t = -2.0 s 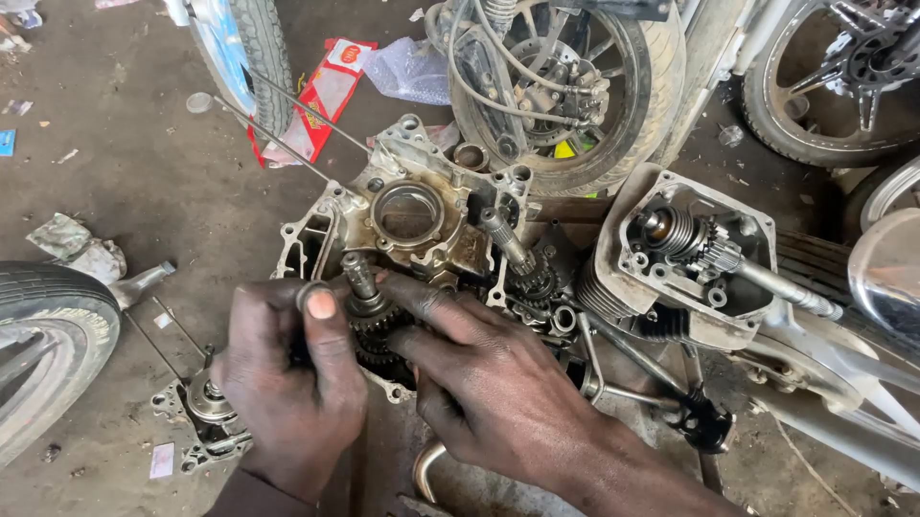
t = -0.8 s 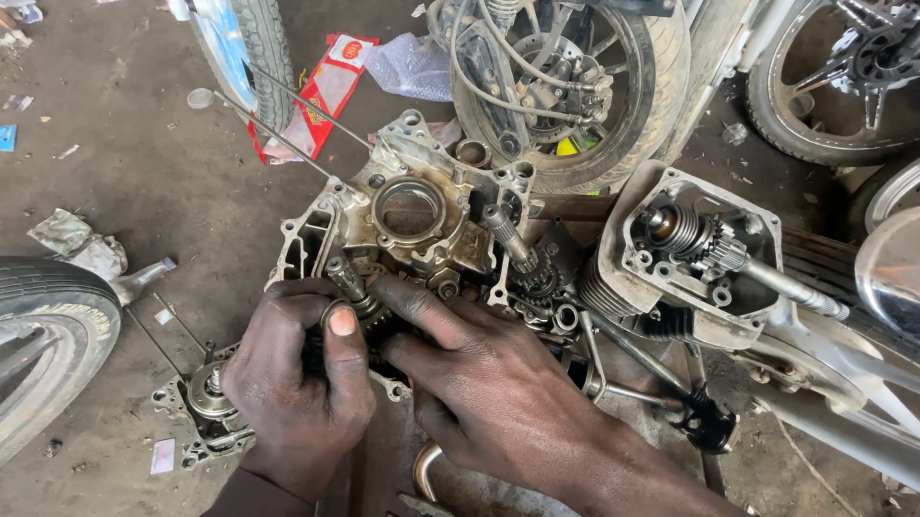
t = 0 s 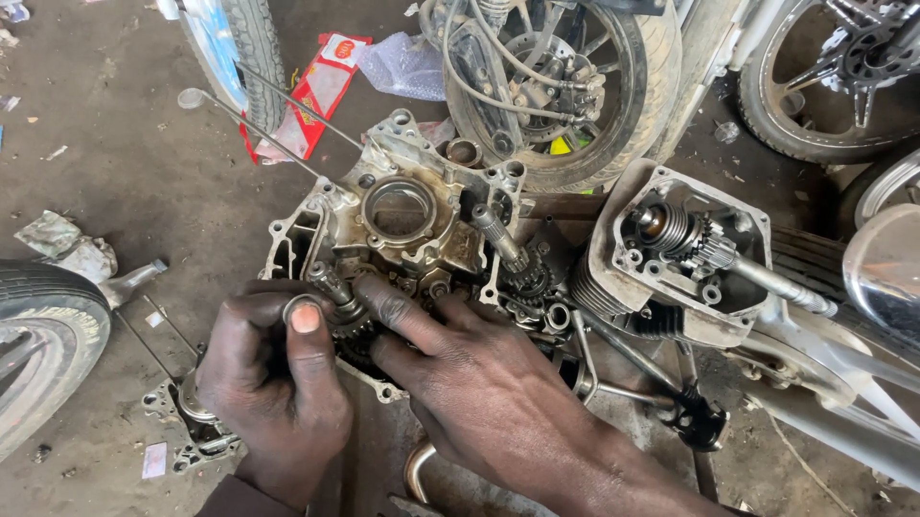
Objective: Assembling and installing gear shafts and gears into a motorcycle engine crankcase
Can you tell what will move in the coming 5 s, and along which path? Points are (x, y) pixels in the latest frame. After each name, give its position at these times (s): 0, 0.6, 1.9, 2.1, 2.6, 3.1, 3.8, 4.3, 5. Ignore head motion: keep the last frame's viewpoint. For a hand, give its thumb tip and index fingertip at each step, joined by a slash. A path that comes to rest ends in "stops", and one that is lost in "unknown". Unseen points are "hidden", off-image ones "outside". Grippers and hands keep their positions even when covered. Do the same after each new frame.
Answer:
splined gear shaft with small gears: (517, 261) (517, 261) (517, 261) (517, 261) (517, 261) (503, 243) (525, 238) (550, 238) (551, 230)
gear shaft with large gears: (346, 307) (345, 301) (358, 297) (362, 296) (351, 297) stops
small metal washer: (299, 309) (319, 312) (329, 305) (330, 306) (309, 297) (470, 258) stops
left hand: (303, 305)/(312, 321) (317, 311)/(321, 321) (328, 299)/(333, 312) (331, 301)/(332, 316) (309, 298)/(317, 311) (474, 262)/(482, 281) (477, 259)/(486, 282) (467, 267)/(489, 257) (479, 262)/(495, 276)
right hand: (431, 388)/(399, 371) (430, 381)/(394, 367) (422, 383)/(378, 356) (417, 391)/(375, 360) (458, 336)/(425, 301) (514, 289)/(511, 248) (510, 281)/(518, 230) (547, 217)/(534, 192) (568, 200)/(540, 202)

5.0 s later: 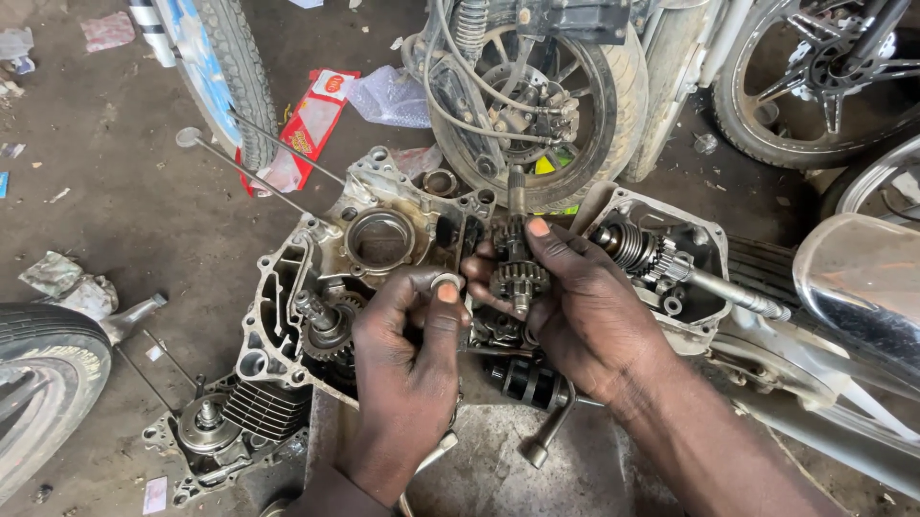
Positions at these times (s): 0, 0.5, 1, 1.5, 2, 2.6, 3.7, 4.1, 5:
splined gear shaft with small gears: (517, 251) (527, 258) (528, 241) (529, 241) (541, 232) (528, 251) (528, 257) (525, 258) (520, 255)
small metal washer: (446, 284) (429, 281) (414, 270) (415, 270) (414, 273) hidden hidden hidden hidden
small pinion gear: hidden (504, 294) (439, 308) (449, 274) (481, 268) (475, 283) hidden hidden hidden
left hand: (448, 286)/(464, 297) (428, 278)/(451, 298) (421, 269)/(435, 257) (418, 269)/(431, 274) (417, 279)/(434, 279) (462, 287)/(462, 270) (480, 294)/(481, 278) (471, 292)/(474, 276) (470, 301)/(481, 281)
right hand: (530, 224)/(506, 227) (534, 237)/(521, 233) (514, 252)/(513, 222) (517, 251)/(539, 213) (526, 230)/(544, 203) (514, 243)/(521, 230) (516, 240)/(522, 228) (515, 241)/(521, 230) (531, 235)/(515, 229)

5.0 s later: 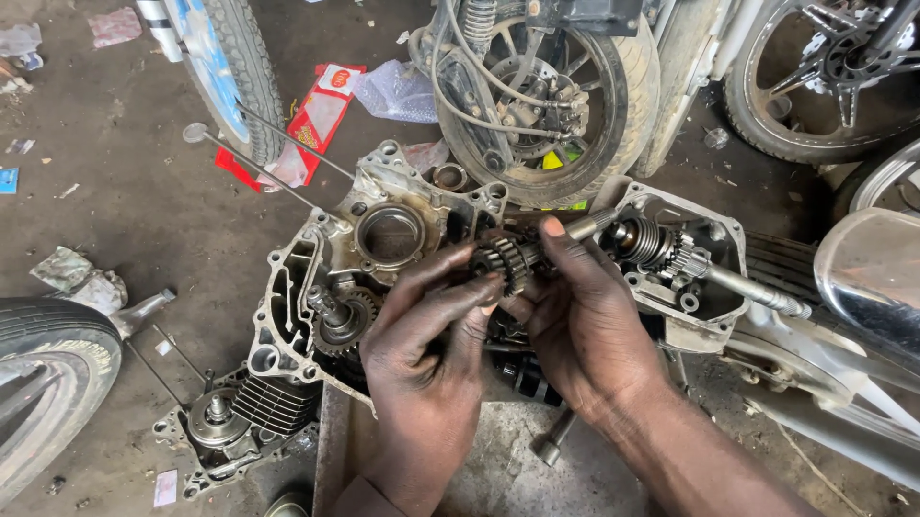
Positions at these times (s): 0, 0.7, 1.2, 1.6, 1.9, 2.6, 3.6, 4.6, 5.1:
small pinion gear: hidden hidden hidden (457, 254) (459, 254) (469, 257) (475, 256) (483, 261) (488, 265)
left hand: (484, 296)/(497, 277) (466, 285)/(461, 263) (458, 277)/(458, 260) (447, 278)/(441, 258) (450, 277)/(447, 257) (462, 285)/(459, 264) (446, 282)/(446, 236) (455, 274)/(454, 250) (468, 284)/(456, 259)
right hand: (545, 229)/(529, 223) (530, 239)/(523, 247) (542, 226)/(525, 237) (555, 219)/(534, 236) (557, 224)/(543, 235) (554, 226)/(539, 241) (561, 224)/(559, 245) (567, 220)/(545, 229) (570, 217)/(564, 230)

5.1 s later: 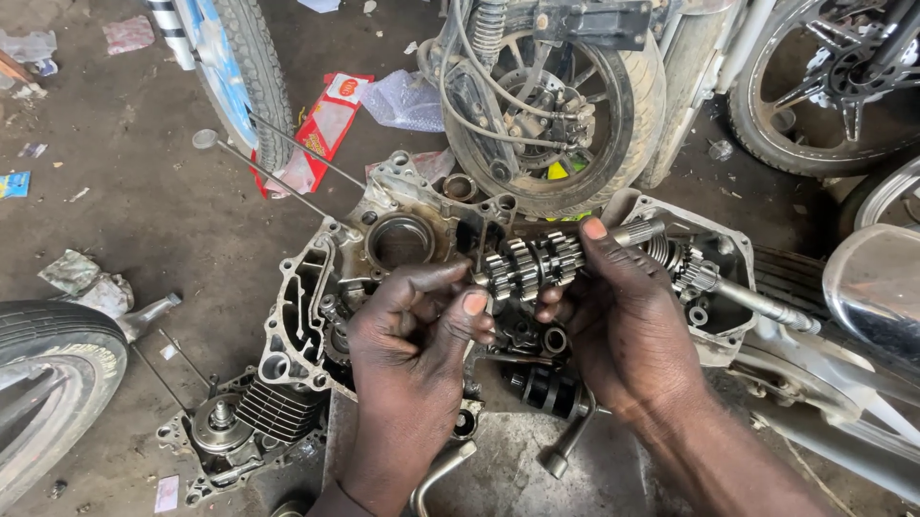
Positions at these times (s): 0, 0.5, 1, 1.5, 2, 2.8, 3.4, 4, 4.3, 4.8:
left hand: (481, 295)/(469, 270) (484, 300)/(476, 277) (481, 306)/(475, 284) (488, 303)/(480, 270) (488, 306)/(475, 285) (495, 319)/(492, 287) (490, 316)/(490, 276) (485, 313)/(486, 276) (483, 305)/(476, 272) (484, 306)/(482, 277)
right hand: (581, 229)/(575, 242) (588, 230)/(595, 256) (585, 228)/(587, 249) (588, 227)/(590, 233) (591, 223)/(591, 245) (584, 229)/(582, 243) (595, 222)/(592, 235) (582, 234)/(566, 259) (582, 234)/(575, 249) (575, 237)/(563, 249)

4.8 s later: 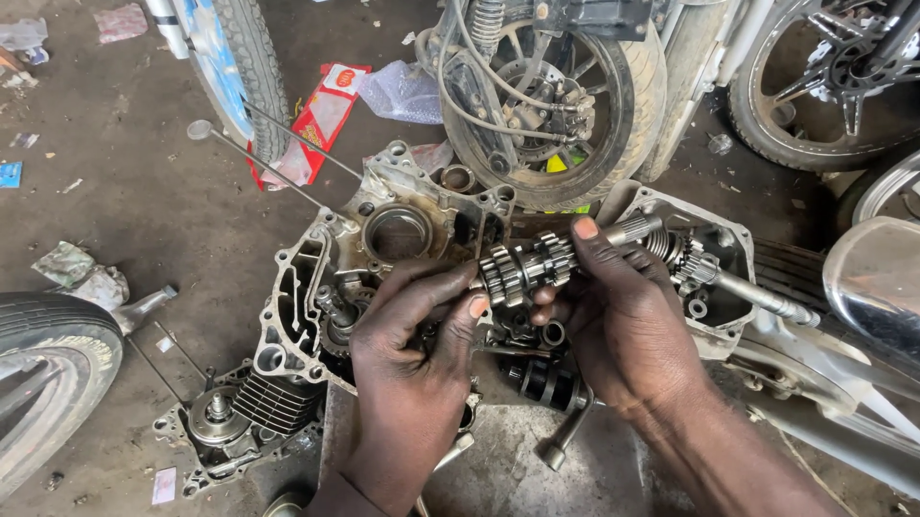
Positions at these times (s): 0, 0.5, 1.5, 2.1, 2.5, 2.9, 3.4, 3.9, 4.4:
splined gear shaft with small gears: (549, 261) (553, 261) (557, 264) (553, 250) (548, 252) (540, 251) stops
small pinion gear: (492, 280) (504, 287) (500, 287) (487, 284) (488, 286) (481, 284) (471, 281) (475, 285) (489, 294)
left hand: (481, 297)/(479, 268) (495, 310)/(487, 271) (491, 311)/(483, 286) (477, 304)/(473, 285) (479, 306)/(474, 287) (472, 305)/(462, 280) (460, 303)/(451, 279) (471, 311)/(458, 284) (483, 313)/(468, 292)
right hand: (574, 228)/(562, 240) (575, 228)/(560, 237) (576, 226)/(562, 237) (527, 275)/(542, 240) (524, 280)/(530, 230) (563, 235)/(548, 242) (549, 262)/(541, 243) (542, 243)/(536, 255) (562, 236)/(507, 233)

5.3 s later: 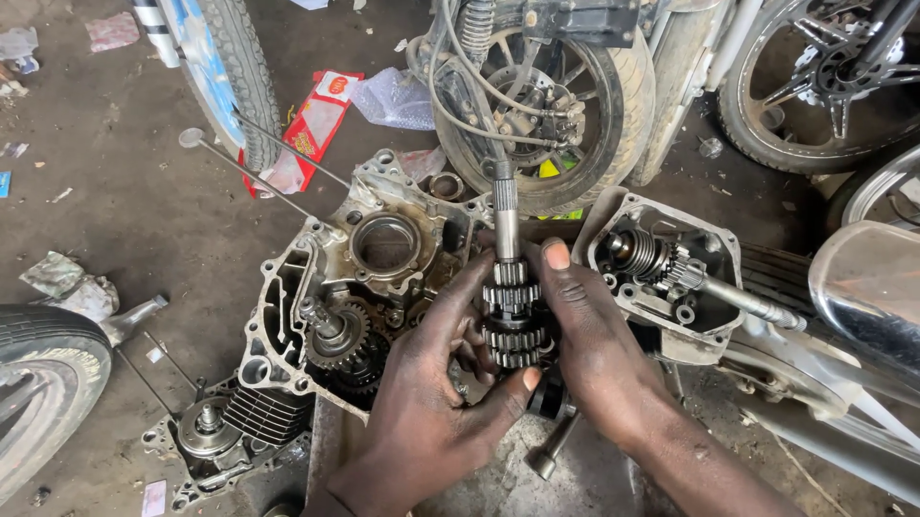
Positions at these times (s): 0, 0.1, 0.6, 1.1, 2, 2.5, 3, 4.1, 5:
splined gear shaft with small gears: (509, 281) (509, 281) (483, 273) (447, 289) (437, 289) (439, 292) (442, 294) (428, 295) (407, 284)
small pinion gear: (517, 358) (517, 359) hidden hidden hidden hidden (491, 344) (479, 336) (455, 313)
left hand: (529, 373)/(495, 251) (528, 373)/(490, 257) (508, 349)/(465, 249) (498, 355)/(419, 221) (478, 350)/(465, 274) (481, 355)/(462, 273) (519, 343)/(468, 272) (506, 333)/(448, 265) (476, 315)/(406, 247)
right hand: (556, 244)/(535, 262) (543, 246)/(464, 274) (466, 324)/(455, 261) (444, 340)/(455, 266) (453, 329)/(484, 290) (452, 333)/(484, 289) (535, 249)/(494, 296) (496, 323)/(467, 294) (497, 345)/(481, 309)

